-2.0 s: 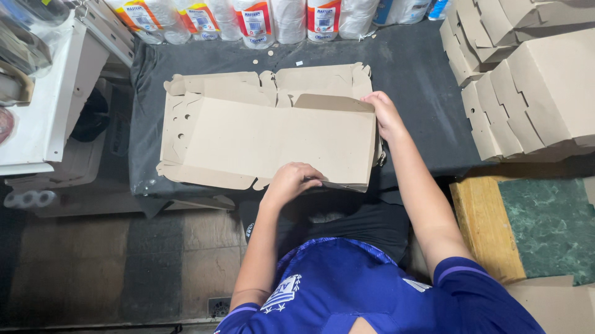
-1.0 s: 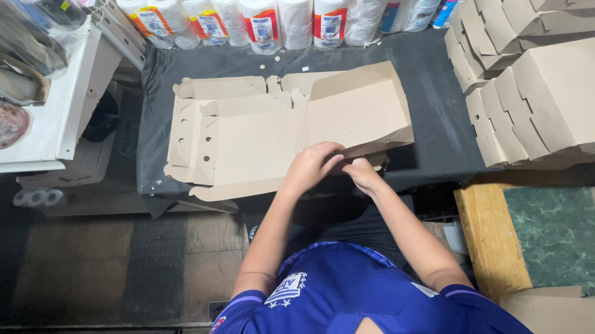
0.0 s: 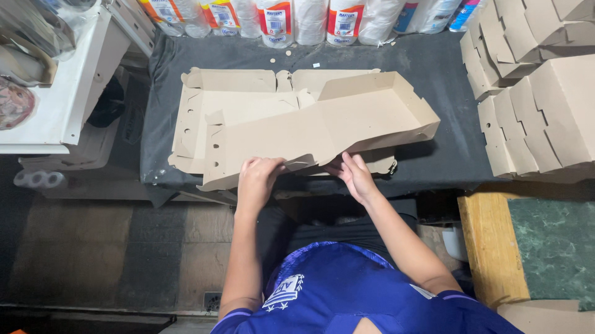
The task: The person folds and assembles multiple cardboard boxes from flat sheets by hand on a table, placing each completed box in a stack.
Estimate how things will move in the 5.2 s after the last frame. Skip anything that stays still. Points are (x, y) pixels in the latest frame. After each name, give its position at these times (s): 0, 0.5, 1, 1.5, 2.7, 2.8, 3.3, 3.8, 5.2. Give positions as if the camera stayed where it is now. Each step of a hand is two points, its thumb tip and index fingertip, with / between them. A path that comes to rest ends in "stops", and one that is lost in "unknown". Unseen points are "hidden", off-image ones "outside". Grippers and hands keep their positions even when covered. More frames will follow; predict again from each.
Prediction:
brown cardboard pizza box: (318, 130) (323, 126) (324, 123) (333, 118) (355, 123) (357, 123) (359, 121) (365, 122) (354, 123)
left hand: (282, 167)/(286, 163) (304, 155)/(306, 150) (317, 149)/(316, 150) (327, 150)/(324, 152) (337, 142)/(323, 126) (342, 146)/(333, 132) (347, 155)/(347, 143) (348, 160)/(346, 149) (328, 158)/(314, 146)
right hand: (344, 156)/(343, 148) (345, 143)/(342, 147) (346, 143)/(350, 142) (341, 153)/(346, 147) (349, 170)/(333, 181) (342, 182)/(331, 190) (363, 159)/(369, 140) (361, 151)/(357, 137) (379, 63)/(379, 41)

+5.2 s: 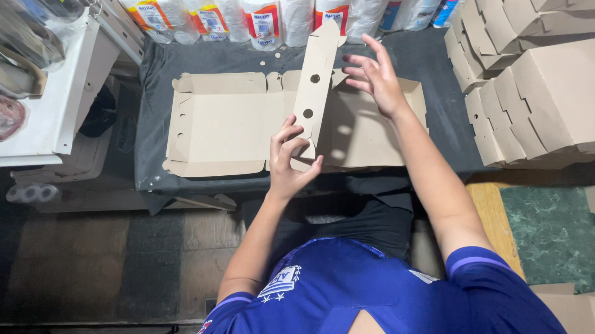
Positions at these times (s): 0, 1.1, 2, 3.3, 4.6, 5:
brown cardboard pizza box: (344, 119) (358, 124) (361, 122) (323, 128) (335, 117) (337, 118)
left hand: (320, 154)/(306, 143) (333, 181)/(326, 171) (340, 179)/(331, 168) (272, 190)/(256, 174) (257, 162)/(239, 141) (261, 162)/(243, 141)
right hand: (365, 59)/(364, 38) (350, 57)/(348, 42) (343, 80)/(349, 62) (330, 84)/(324, 81) (348, 82)/(327, 79) (341, 81)/(337, 75)

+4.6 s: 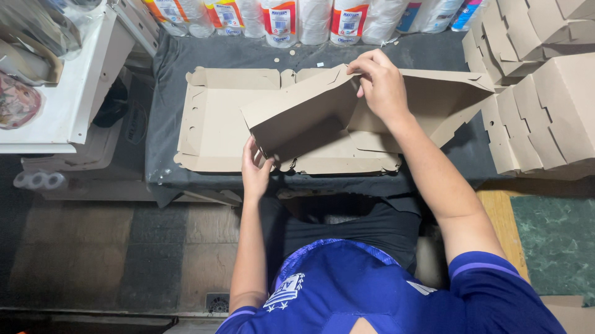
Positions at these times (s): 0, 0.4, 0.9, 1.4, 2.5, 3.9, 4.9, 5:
brown cardboard pizza box: (353, 116) (355, 117) (357, 118) (358, 115) (376, 117) (362, 105) (375, 107) (375, 107)
left hand: (270, 158)/(253, 136) (274, 158)/(257, 136) (276, 159)/(260, 137) (276, 159)/(260, 136) (300, 167)/(281, 146) (290, 150)/(263, 132) (356, 150)/(328, 121) (361, 152)/(336, 123)
right hand: (370, 81)/(349, 77) (364, 80)/(360, 73) (361, 69)/(361, 67) (364, 81)/(350, 78) (372, 71)/(374, 70) (478, 99)/(496, 89) (373, 154)/(412, 126) (365, 156)/(406, 126)

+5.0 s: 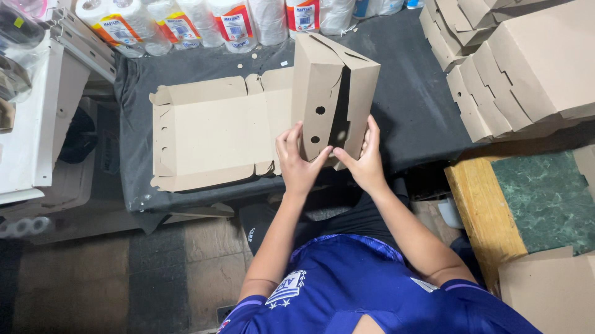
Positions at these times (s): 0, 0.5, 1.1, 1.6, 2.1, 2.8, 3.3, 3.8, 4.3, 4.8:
brown cardboard pizza box: (335, 100) (330, 103) (306, 107) (347, 95) (462, 89) outside outside stops
left hand: (329, 147)/(299, 123) (325, 152)/(324, 131) (326, 156)/(288, 129) (329, 157)/(301, 136) (392, 162)/(385, 132) (408, 179)/(409, 173) (400, 174)/(402, 172) (370, 164)/(370, 156) (337, 158)/(337, 150) (326, 143)/(326, 142)
right hand: (335, 150)/(370, 114) (329, 157)/(360, 122) (340, 168)/(333, 147) (372, 169)/(374, 158) (461, 156)/(471, 151) outside outside (515, 121)/(536, 115) (392, 139)/(391, 132) (360, 135)/(368, 122)

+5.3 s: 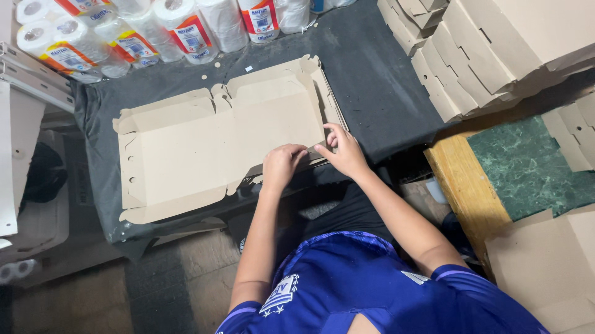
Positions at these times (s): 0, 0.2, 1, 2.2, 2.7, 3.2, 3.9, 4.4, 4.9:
brown cardboard pizza box: (229, 139) (228, 141) (234, 146) (233, 145) (234, 146) (234, 145) (235, 136) (253, 128) (257, 124)
left hand: (304, 152)/(306, 150) (304, 156)/(305, 154) (308, 177)/(309, 175) (309, 178)/(309, 176) (309, 179)/(309, 176) (305, 181)/(304, 176) (280, 158)/(282, 155) (297, 134)/(305, 123) (297, 155)/(299, 139)
right hand: (317, 147)/(324, 127) (321, 136)/(328, 119) (309, 97)/(311, 81) (313, 80)/(310, 81) (304, 86)/(303, 85) (302, 79)/(301, 84) (335, 81)/(321, 85) (291, 154)/(288, 139) (290, 152)/(285, 150)

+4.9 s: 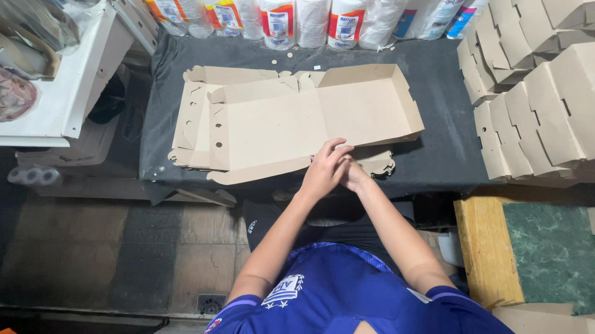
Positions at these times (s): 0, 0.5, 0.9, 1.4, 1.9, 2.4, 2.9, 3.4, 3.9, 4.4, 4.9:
brown cardboard pizza box: (314, 122) (312, 121) (316, 125) (315, 125) (315, 124) (317, 124) (318, 118) (310, 135) stops
left hand: (345, 162)/(352, 148) (275, 180)/(270, 161) (276, 167)/(273, 166) (288, 158)/(283, 157) (296, 160)/(290, 159) (300, 165)/(294, 163) (270, 160)/(264, 154) (277, 162)/(259, 146) (292, 167)/(276, 150) (300, 172)/(290, 154) (307, 177)/(283, 149)
right hand: (332, 159)/(328, 155) (325, 147)/(315, 150) (331, 138)/(312, 141) (315, 148)/(325, 142) (312, 159)/(318, 163) (313, 159)/(326, 163) (325, 156)/(319, 158) (314, 174)/(307, 180) (306, 212)/(308, 212) (304, 179)/(303, 158) (304, 176)/(303, 167)

